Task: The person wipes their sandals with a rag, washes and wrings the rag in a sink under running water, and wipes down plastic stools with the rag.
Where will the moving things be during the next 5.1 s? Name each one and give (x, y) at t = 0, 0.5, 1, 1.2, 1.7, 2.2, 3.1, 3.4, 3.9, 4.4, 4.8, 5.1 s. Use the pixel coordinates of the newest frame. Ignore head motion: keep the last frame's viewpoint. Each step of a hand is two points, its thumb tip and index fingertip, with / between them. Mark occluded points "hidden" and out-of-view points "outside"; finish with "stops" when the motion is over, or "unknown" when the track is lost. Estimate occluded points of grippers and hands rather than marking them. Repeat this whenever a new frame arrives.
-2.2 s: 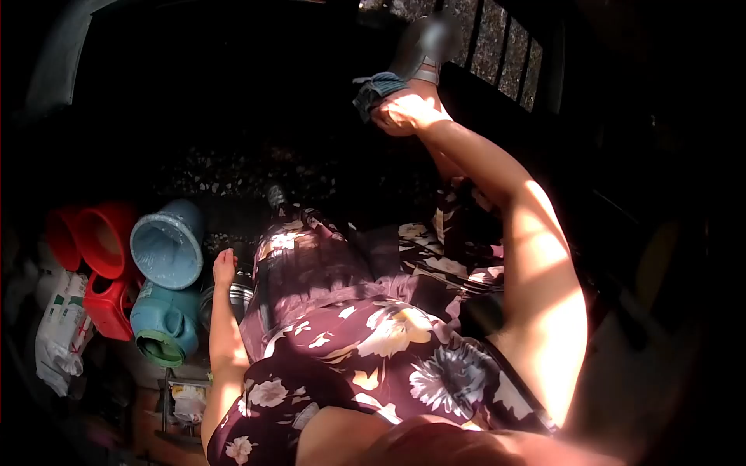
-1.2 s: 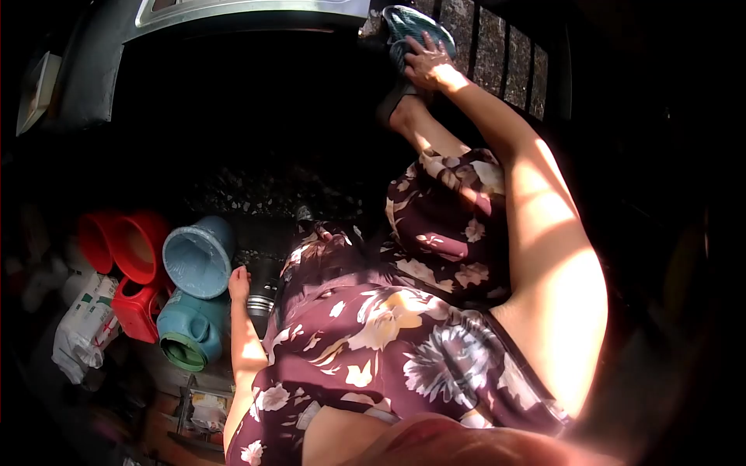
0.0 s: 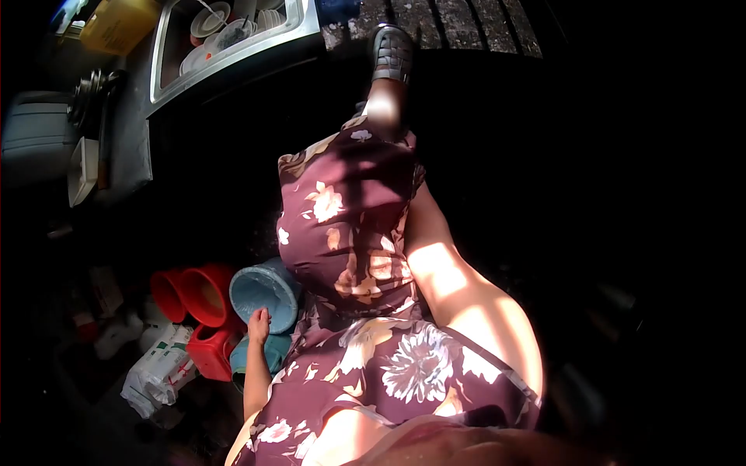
teal ribbed rag: (479, 67) (554, 119) (543, 102) (488, 100) (400, 79) (366, 41) (367, 52) (374, 38) (340, 39) (349, 33) (349, 43) (361, 61)
left hand: (265, 309)/(266, 310) (284, 275)/(286, 277) (314, 287)/(314, 288) (306, 293)/(307, 294) (367, 75)/(368, 69) unknown
right hand: (414, 116)/(401, 111) (571, 106)/(568, 70) (523, 68)/(527, 66) (470, 80)/(480, 82) (407, 50)/(391, 29) (350, 31)/(340, 12) (335, 47)/(329, 24) (330, 44)/(326, 17) (346, 33)/(341, 28) (348, 46)/(346, 41) (362, 55)/(354, 50) (362, 62)/(347, 55)

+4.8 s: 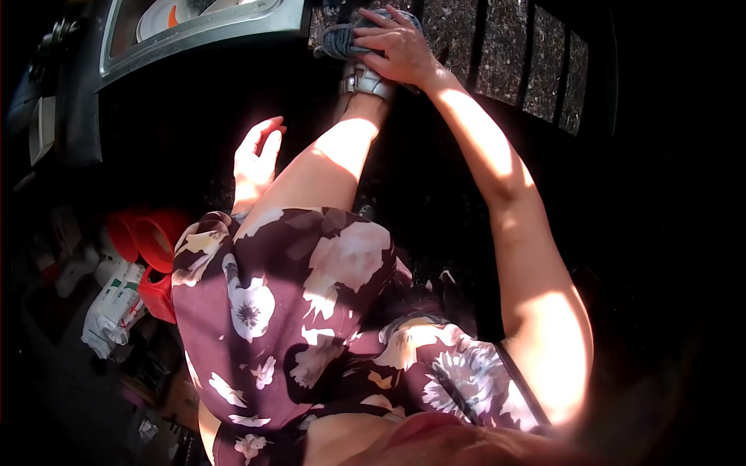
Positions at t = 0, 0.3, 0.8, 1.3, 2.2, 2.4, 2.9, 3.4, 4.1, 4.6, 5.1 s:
teal ribbed rag: (356, 37) (362, 68) (372, 74) (383, 20) (374, 136) (375, 143) (371, 138) (315, 79) (316, 88) (323, 40) (373, 137)
left hand: (279, 134)/(279, 120) (275, 131)/(275, 118) (265, 123)/(269, 112) (248, 133)/(251, 123) unknown
right hand: (367, 58)/(359, 47) (363, 70)/(348, 55) (363, 95)/(350, 79) (380, 26)/(383, 12) (354, 147)/(351, 142) (367, 137)/(349, 125) (379, 129)/(366, 127) (326, 99)/(336, 94) (328, 101)/(327, 91) (341, 49)/(335, 33) (363, 131)/(349, 123)

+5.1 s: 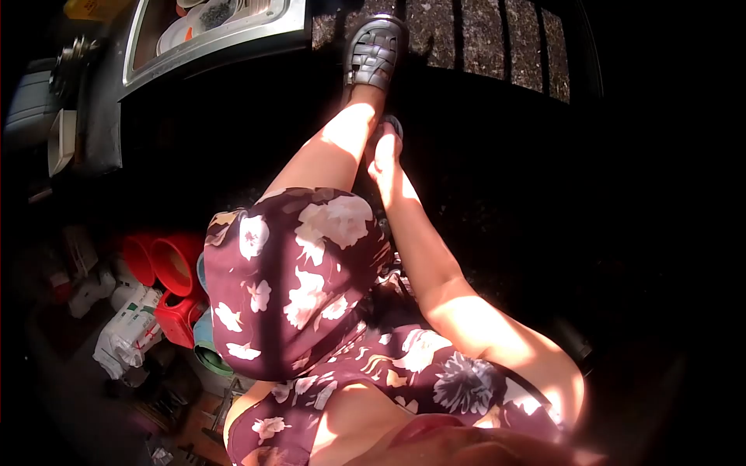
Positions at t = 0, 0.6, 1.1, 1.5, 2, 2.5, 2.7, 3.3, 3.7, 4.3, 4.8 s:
teal ribbed rag: (389, 128) (363, 151) (338, 84) (365, 136) (266, 36) outside outside outside outside outside outside
left hand: (275, 280)/(275, 275) (270, 284)/(270, 280) (283, 259)/(282, 255) (257, 252)/(257, 251) (190, 65)/(195, 59) outside outside outside outside outside outside
right hand: (379, 122)/(366, 118) (360, 149)/(345, 147) (337, 109)/(331, 100) (382, 131)/(366, 132) (298, 6)/(270, 5) outside outside outside outside outside outside

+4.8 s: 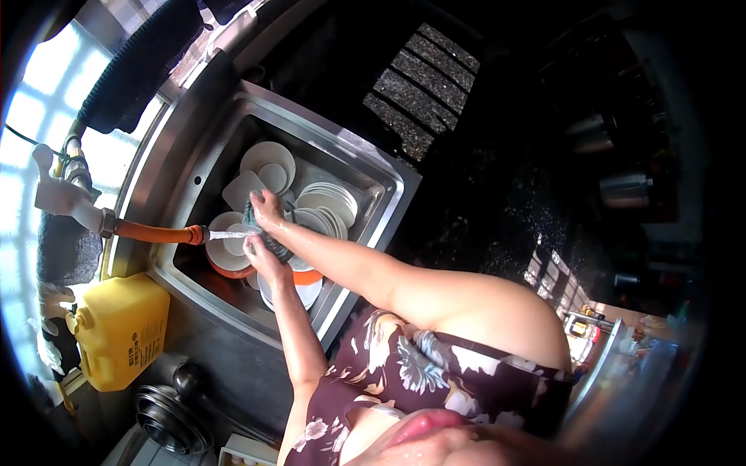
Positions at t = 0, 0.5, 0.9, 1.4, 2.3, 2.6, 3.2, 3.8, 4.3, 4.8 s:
teal ribbed rag: (266, 231) (252, 236) (258, 220) (254, 233) (271, 237) (283, 206) (251, 234) (241, 228) (245, 253) (276, 228)
white faucet handle: (47, 179) (47, 179) (47, 179) hidden hidden hidden hidden (132, 123) (91, 265) (91, 265)
left hand: (249, 234)/(255, 226) (249, 208)/(248, 222) (254, 206)/(256, 222) (240, 211)/(241, 224) (282, 251)/(247, 246) (277, 231)/(268, 223) (247, 254)/(238, 244) (62, 164)/(90, 160) (253, 250)/(242, 237) (280, 239)/(282, 235)
right hand: (249, 195)/(254, 202) (244, 211)/(235, 225) (248, 207)/(248, 220) (254, 210)/(253, 222) (258, 220)/(261, 219) (285, 177)/(278, 173) (245, 224)/(243, 228) (235, 214)/(226, 217) (258, 262)/(264, 273) (286, 222)/(283, 218)

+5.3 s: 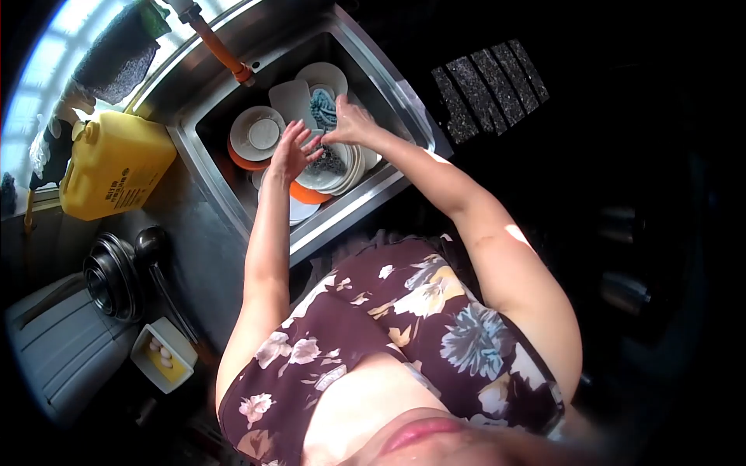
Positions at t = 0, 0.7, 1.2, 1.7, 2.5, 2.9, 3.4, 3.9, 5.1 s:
teal ribbed rag: (324, 111) (385, 68) outside outside hidden hidden hidden hidden hidden
left hand: (309, 126)/(306, 122) (373, 57)/(371, 45) outside outside (559, 102)/(564, 96) (686, 177)/(692, 181) (629, 237)/(629, 239) (594, 294)/(595, 293) (585, 366)/(585, 364)
right hand: (331, 135)/(342, 106) (418, 50)/(421, 32) outside outside (593, 168)/(593, 167) (647, 313)/(649, 308) (605, 299)/(602, 301) (560, 333)/(558, 334) (549, 409)/(546, 411)

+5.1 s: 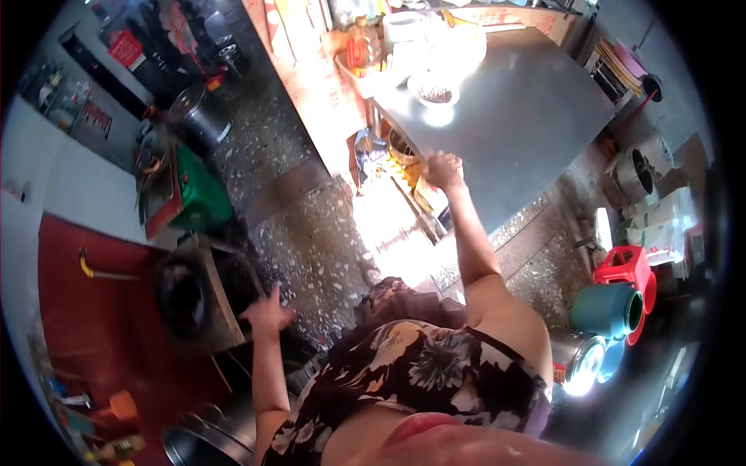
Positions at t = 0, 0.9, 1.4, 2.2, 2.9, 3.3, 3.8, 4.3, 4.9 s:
brown striped rag: hidden (323, 1) (323, 1) (323, 1) (322, 0) (311, 1) outside outside outside
left hand: (290, 293)/(276, 282) (207, 128)/(207, 121) (200, 107)/(199, 106) (242, 16)/(243, 14) (260, 11)/(259, 14) (264, 8)/(265, 10) outside outside outside
right hand: (427, 162)/(431, 153) (220, 96)/(224, 95) (216, 53)/(219, 54) (253, 10)/(255, 13) (314, 6)/(317, 5) outside outside outside outside

